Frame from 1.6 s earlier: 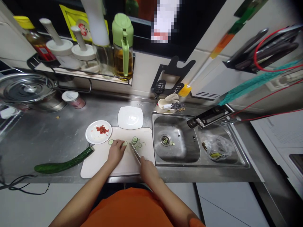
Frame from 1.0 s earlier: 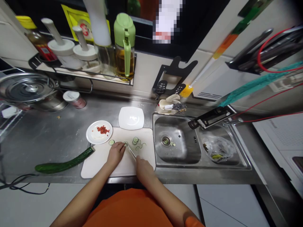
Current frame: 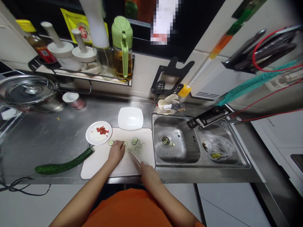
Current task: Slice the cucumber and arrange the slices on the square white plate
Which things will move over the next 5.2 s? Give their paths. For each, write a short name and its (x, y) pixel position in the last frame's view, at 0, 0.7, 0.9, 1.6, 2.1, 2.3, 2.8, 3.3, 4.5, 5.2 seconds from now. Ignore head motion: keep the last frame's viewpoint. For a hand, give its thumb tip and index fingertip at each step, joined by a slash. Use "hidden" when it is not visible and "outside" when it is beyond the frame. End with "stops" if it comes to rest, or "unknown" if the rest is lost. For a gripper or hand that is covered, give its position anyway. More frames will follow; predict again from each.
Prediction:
thin cucumber slice: (125, 144) (112, 143) (112, 143) (111, 143) (111, 143) (111, 143) (111, 143) (111, 143) (111, 143) hidden
thin cucumber slice: (135, 140) (135, 140) (135, 140) (135, 140) (134, 140) (131, 140) (125, 145) (125, 145) (125, 144) (114, 144)
left hand: (123, 145)/(125, 142) (109, 143)/(110, 143) (109, 144)/(110, 144) (134, 140)/(132, 139) (133, 140)/(133, 141) (129, 140)/(129, 140) (123, 143)/(125, 143) (124, 147)/(125, 146) (123, 145)/(124, 141) (112, 144)/(112, 145)
right hand: (147, 170)/(141, 167) (147, 171)/(142, 167) (147, 171)/(142, 167) (147, 172)/(142, 168) (148, 172)/(142, 169) (147, 172)/(142, 168) (148, 173)/(143, 169) (143, 165)/(138, 162) (145, 169)/(140, 165) (148, 171)/(142, 167)

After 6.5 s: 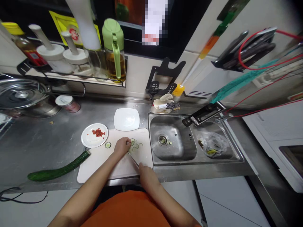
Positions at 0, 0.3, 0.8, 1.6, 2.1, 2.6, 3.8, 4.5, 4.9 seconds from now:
kitchen knife with black handle: (135, 163) (136, 163) (136, 162) (130, 157) (131, 157) (135, 163) stops
thin cucumber slice: (131, 143) (125, 145) (122, 146) (122, 147) (122, 147) (123, 146) (108, 145) stops
thin cucumber slice: hidden hidden hidden (131, 143) (131, 143) (131, 143) (131, 143) (128, 145) (122, 148)
left hand: (129, 143)/(130, 143) (123, 144)/(124, 144) (119, 146)/(121, 144) (121, 148)/(122, 147) (121, 148)/(122, 146) (120, 146)/(122, 146) (125, 143)/(125, 141) (125, 145)/(126, 145) (120, 146)/(121, 145)
right hand: (146, 171)/(140, 169) (146, 171)/(140, 168) (145, 171)/(140, 167) (138, 164)/(134, 162) (139, 167)/(135, 164) (145, 172)/(140, 169) stops

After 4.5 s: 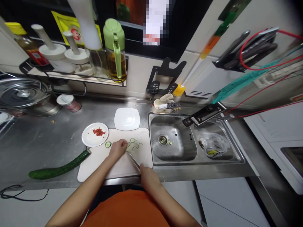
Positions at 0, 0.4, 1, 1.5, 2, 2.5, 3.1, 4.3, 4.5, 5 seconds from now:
kitchen knife with black handle: (137, 163) (136, 162) (131, 157) (130, 156) (134, 162) (135, 161) (136, 162) (136, 162) (136, 161) (130, 157)
thin cucumber slice: (128, 144) (122, 147) (122, 147) (122, 147) (123, 147) (112, 145) hidden (108, 145) stops
thin cucumber slice: (133, 141) (133, 141) (133, 141) (133, 141) (133, 141) (133, 141) (133, 141) (121, 147) stops
left hand: (125, 145)/(126, 145) (120, 146)/(121, 145) (121, 148)/(121, 145) (121, 148)/(121, 145) (120, 147)/(121, 146) (110, 146)/(111, 146) (119, 143)/(119, 139) (118, 146)/(120, 147) (119, 148)/(120, 146) (120, 148)/(120, 146)
right hand: (146, 173)/(141, 170) (146, 172)/(140, 168) (139, 165)/(135, 163) (138, 165)/(134, 163) (144, 171)/(139, 168) (145, 171)/(140, 168) (145, 172)/(140, 168) (145, 171)/(141, 168) (146, 171)/(140, 168) (138, 166)/(134, 162)

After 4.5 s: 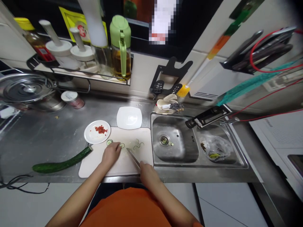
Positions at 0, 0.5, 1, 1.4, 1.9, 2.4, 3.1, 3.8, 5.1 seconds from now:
kitchen knife with black handle: (136, 161) (131, 156) (130, 156) (130, 156) (134, 161) (138, 160) (144, 153) (152, 150) (149, 139)
thin cucumber slice: (122, 145) (122, 145) (122, 146) (122, 145) (122, 145) (109, 143) stops
bunch of thin cucumber scraps: (139, 144) (139, 144) (139, 144) (139, 144) (139, 144) (138, 144) (147, 141) hidden hidden
left hand: (120, 146)/(121, 145) (121, 147)/(122, 144) (121, 147)/(122, 144) (121, 147)/(121, 144) (121, 147)/(121, 146) (107, 144)/(107, 143) (106, 144)/(106, 143) (105, 151)/(105, 149) (121, 123)/(118, 121)
right hand: (146, 171)/(141, 167) (139, 165)/(135, 162) (138, 164)/(134, 161) (137, 164)/(133, 160) (143, 171)/(138, 166) (147, 171)/(142, 165) (150, 161)/(148, 158) (154, 163)/(152, 150) (144, 128)/(143, 125)

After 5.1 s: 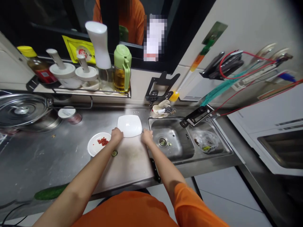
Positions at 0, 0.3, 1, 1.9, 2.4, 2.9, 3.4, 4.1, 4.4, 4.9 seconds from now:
square white plate: (130, 125) (130, 126) (135, 148) stops
thin cucumber slice: (115, 153) (115, 153) (115, 153) (115, 153) (115, 152) (115, 152) (129, 154) (134, 147) (134, 144) (134, 138)
left hand: (122, 132)/(119, 130) (122, 132)/(120, 130) (124, 158)/(123, 158) (114, 156)/(112, 153) (113, 156)/(113, 152) (113, 156)/(114, 156) (129, 153)/(128, 153) (134, 145)/(132, 145) (133, 141)/(132, 141) (131, 135)/(131, 136)
right hand: (145, 134)/(143, 131) (143, 131)/(141, 129) (150, 154)/(148, 152) (150, 153)/(149, 150) (150, 155)/(148, 151) (147, 154)/(145, 151) (131, 152)/(130, 152) (137, 147)/(136, 148) (136, 143)/(135, 145) (136, 139)/(135, 138)

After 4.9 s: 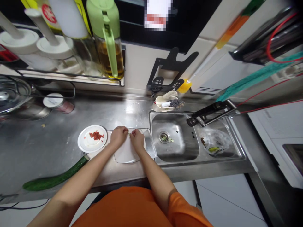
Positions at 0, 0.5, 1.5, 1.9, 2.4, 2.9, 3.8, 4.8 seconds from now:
thin cucumber slice: hidden hidden (108, 148) (107, 149) (107, 149) (120, 151) (128, 144) (128, 133)
left hand: (126, 130)/(127, 131) (126, 130)/(126, 129) (108, 135)/(109, 134) (105, 152)/(105, 148) (105, 150)/(105, 150) (118, 150)/(117, 149) (127, 145)/(127, 142) (126, 135)/(126, 134)
right hand: (132, 134)/(132, 133) (132, 134)/(131, 134) (137, 144)/(134, 143) (135, 154)/(133, 155) (134, 155)/(132, 156) (125, 148)/(124, 145) (131, 142)/(130, 144) (131, 130)/(130, 132)

